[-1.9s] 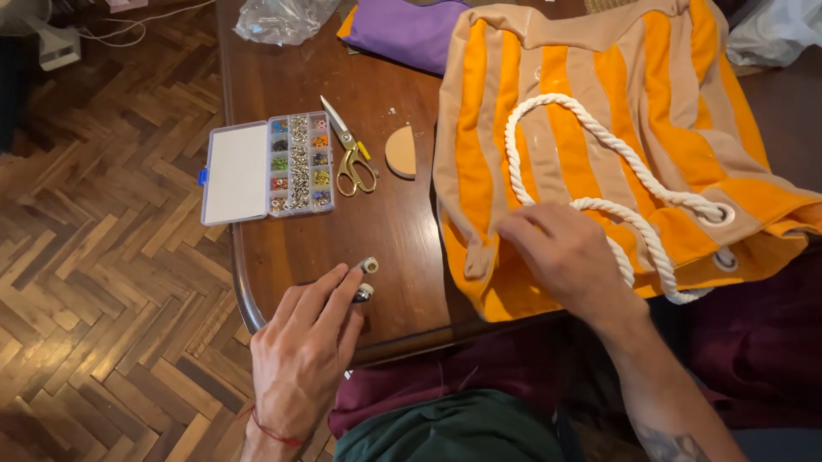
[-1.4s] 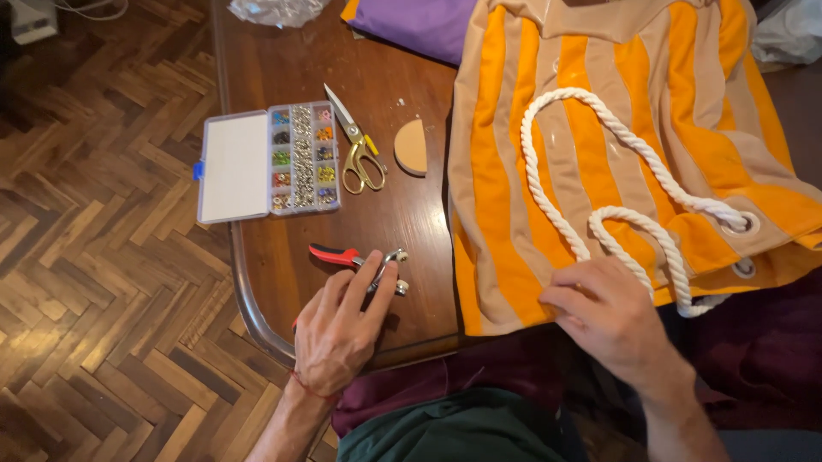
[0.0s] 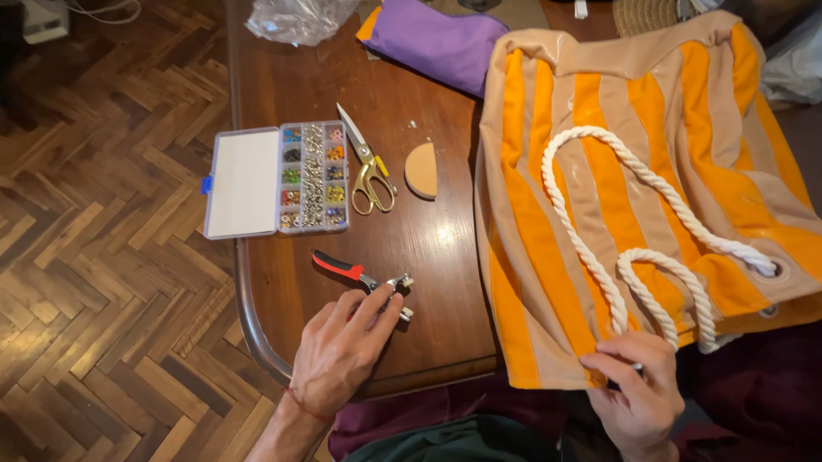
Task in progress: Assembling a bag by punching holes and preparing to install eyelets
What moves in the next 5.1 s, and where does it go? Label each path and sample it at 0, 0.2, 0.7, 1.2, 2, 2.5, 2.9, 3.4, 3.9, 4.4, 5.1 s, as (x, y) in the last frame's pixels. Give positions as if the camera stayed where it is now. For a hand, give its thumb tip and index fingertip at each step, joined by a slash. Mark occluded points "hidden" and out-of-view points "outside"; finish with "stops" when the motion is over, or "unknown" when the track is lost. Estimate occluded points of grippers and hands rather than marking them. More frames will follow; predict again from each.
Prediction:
orange and beige striped bag with rope handles: (638, 199) (635, 198) (643, 200) (646, 198) (659, 197) (672, 200) (660, 200) stops
left hand: (378, 306)/(394, 297) (379, 309)/(395, 295) (373, 309)/(395, 295) (368, 312)/(394, 296) (565, 378)/(593, 334) (587, 369)/(602, 370) (561, 353)/(560, 330) (566, 339)/(555, 334) (559, 321)/(538, 320) (550, 305)/(533, 305) (559, 309)/(556, 300)
right hand: (596, 352)/(588, 358) (636, 356)/(610, 337) (673, 296)/(695, 297) (675, 308)/(683, 302) (638, 335)/(633, 316) (579, 369)/(544, 302) (581, 372)/(608, 326) (581, 331)/(586, 322) (573, 328)/(577, 312) (576, 308)/(575, 291) (565, 309)/(565, 298)

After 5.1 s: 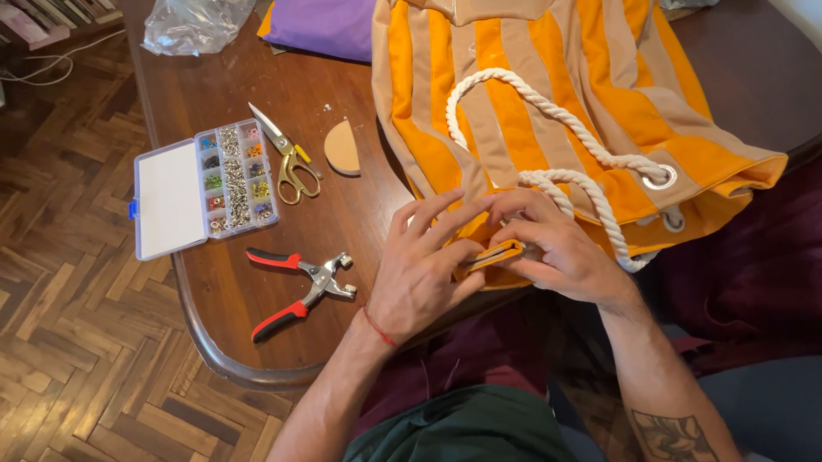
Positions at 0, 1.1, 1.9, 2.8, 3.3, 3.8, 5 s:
left hand: (482, 260)/(476, 251) (457, 216)/(452, 207) (462, 198)/(460, 189) (454, 218)/(452, 208) (460, 217)/(450, 206) (464, 226)/(451, 215) (465, 253)/(443, 236)
right hand: (492, 259)/(491, 248) (755, 148)/(750, 147) (728, 185)/(709, 173) (707, 213)/(723, 207) (757, 204)/(767, 192) (769, 213)/(753, 230) (476, 232)/(488, 186)

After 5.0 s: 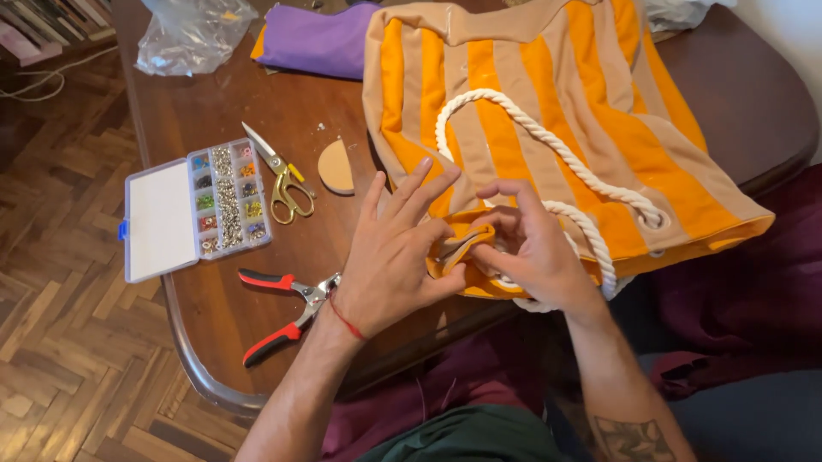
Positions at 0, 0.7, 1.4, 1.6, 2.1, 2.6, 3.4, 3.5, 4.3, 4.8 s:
orange and beige striped bag with rope handles: (539, 144) (538, 141) (533, 139) (534, 141) (523, 150) (520, 153) (506, 149) (503, 155) (504, 163) (504, 163)
red-handled eyelet pliers: (301, 304) (301, 304) (301, 304) (301, 304) (301, 304) (301, 304) (301, 304) (301, 304) (304, 325) (501, 427)
left hand: (461, 269)/(439, 252) (457, 274)/(448, 231) (463, 266)/(450, 264) (467, 289)/(460, 290) (448, 320)/(450, 333) (454, 324)/(456, 324) (454, 340)/(449, 367) (452, 332)/(459, 351) (327, 331)/(322, 291) (502, 438)/(453, 363)
right hand: (472, 248)/(483, 202) (480, 257)/(494, 216) (477, 268)/(484, 226) (466, 297)/(493, 263) (488, 303)/(500, 270) (517, 301)/(569, 269) (355, 366)/(345, 346) (358, 297)/(325, 299) (480, 407)/(468, 387) (491, 383)/(475, 368)

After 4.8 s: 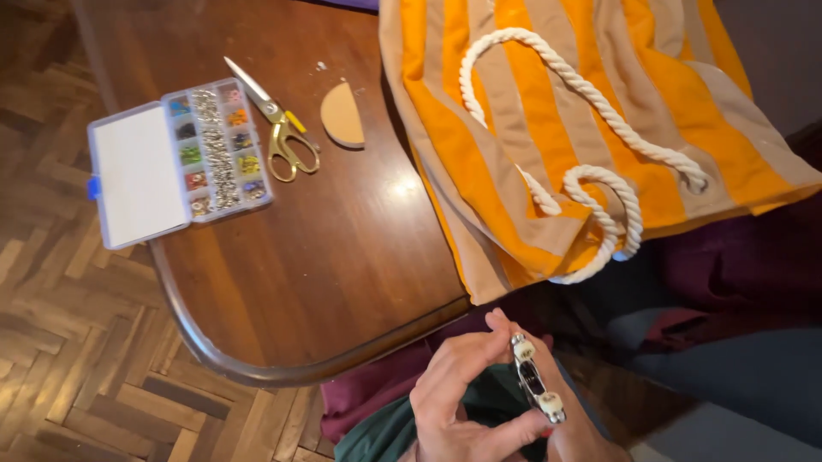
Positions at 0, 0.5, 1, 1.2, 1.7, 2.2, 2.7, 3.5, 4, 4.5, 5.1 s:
orange and beige striped bag with rope handles: (575, 109) (575, 109) (575, 105) (578, 101) (578, 96) (527, 117) (539, 110) (584, 93) (658, 82) (595, 105) (560, 108)
red-handled eyelet pliers: (536, 388) (545, 377) (539, 357) (539, 365) (543, 384) (566, 380) (580, 371) (567, 364) (570, 373) (526, 356) (520, 344)
left hand: (559, 407)/(504, 332) (489, 310)/(478, 297) (498, 283)/(492, 287) (504, 296)/(500, 288) (791, 225)/outside (696, 217)/(718, 202) (691, 235)/(678, 199) (741, 168)/(719, 171) (689, 162)/(703, 145) (466, 288)/(471, 292) (456, 269)/(467, 266)
right hand: (511, 341)/(493, 326) (540, 423)/(526, 358) (544, 405)/(514, 334) (548, 412)/(528, 338) (541, 387)/(525, 362) (580, 348)/(536, 377) (604, 336)/(546, 355) (593, 331)/(538, 359) (596, 405)/(525, 356) (533, 408)/(495, 343) (521, 381)/(494, 330)

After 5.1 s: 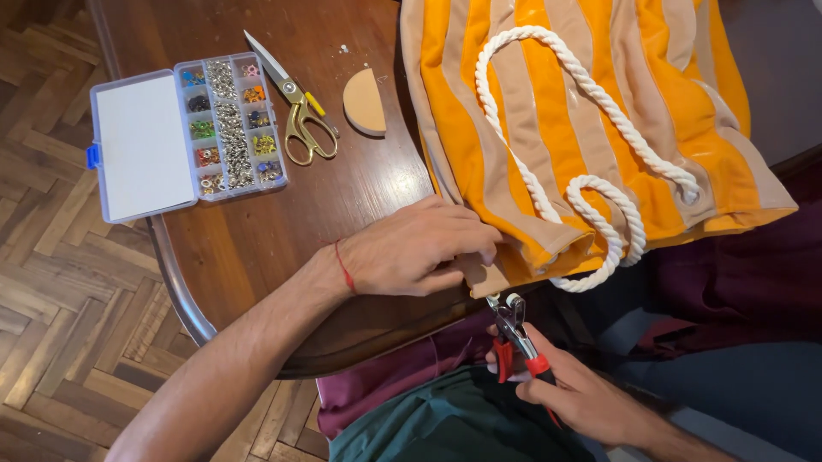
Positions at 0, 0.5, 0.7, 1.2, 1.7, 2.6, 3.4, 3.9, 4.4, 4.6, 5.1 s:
orange and beige striped bag with rope handles: (587, 113) (582, 112) (584, 109) (584, 108) (581, 110) (598, 110) (659, 95) (567, 95) (551, 97) (545, 98) (660, 93)
red-handled eyelet pliers: (519, 346) (519, 343) (518, 340) (512, 331) (512, 332) (511, 335) (508, 331) (524, 323) (511, 312) (508, 314) (496, 330)
left hand: (468, 268)/(480, 266) (487, 286)/(471, 280) (493, 275)/(482, 279) (488, 290)/(477, 296) (499, 309)/(486, 275) (503, 312)/(504, 276) (778, 261)/(782, 229) (692, 213)/(686, 212) (686, 247)/(725, 220) (677, 255)/(719, 218) (748, 218)/(752, 199)
right hand: (520, 384)/(492, 332) (521, 377)/(489, 335) (519, 374)/(488, 336) (510, 362)/(503, 337) (507, 357)/(497, 328) (507, 361)/(496, 311) (517, 361)/(504, 324) (543, 367)/(517, 342) (522, 345)/(503, 331) (515, 348)/(508, 335) (500, 356)/(501, 341)

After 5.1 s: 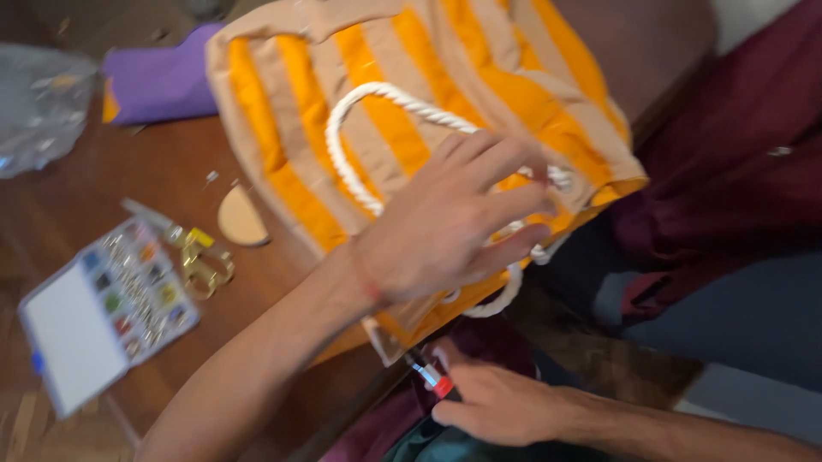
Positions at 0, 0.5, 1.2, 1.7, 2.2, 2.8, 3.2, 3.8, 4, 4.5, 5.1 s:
orange and beige striped bag with rope handles: (424, 151) (398, 171) (403, 175) (392, 183) (392, 182) (393, 185) (389, 188) (383, 191) stops
left hand: (552, 232)/(548, 214) (389, 417)/(373, 359) (386, 425)/(388, 352) (381, 414)/(372, 351) (384, 410)/(377, 345) (377, 385)/(375, 346) (377, 393)/(374, 345) (371, 367)/(373, 342) (372, 368)/(374, 342) (370, 373)/(374, 343) (373, 387)/(368, 348)
right hand: (437, 410)/(448, 385) (439, 402)/(427, 374) (434, 407)/(432, 380) (420, 402)/(453, 399) (420, 404)/(435, 387) (422, 405)/(445, 398) (420, 404)/(425, 372) (426, 405)/(428, 373) (427, 406)/(429, 378) (430, 409)/(431, 389) (417, 410)/(426, 393)

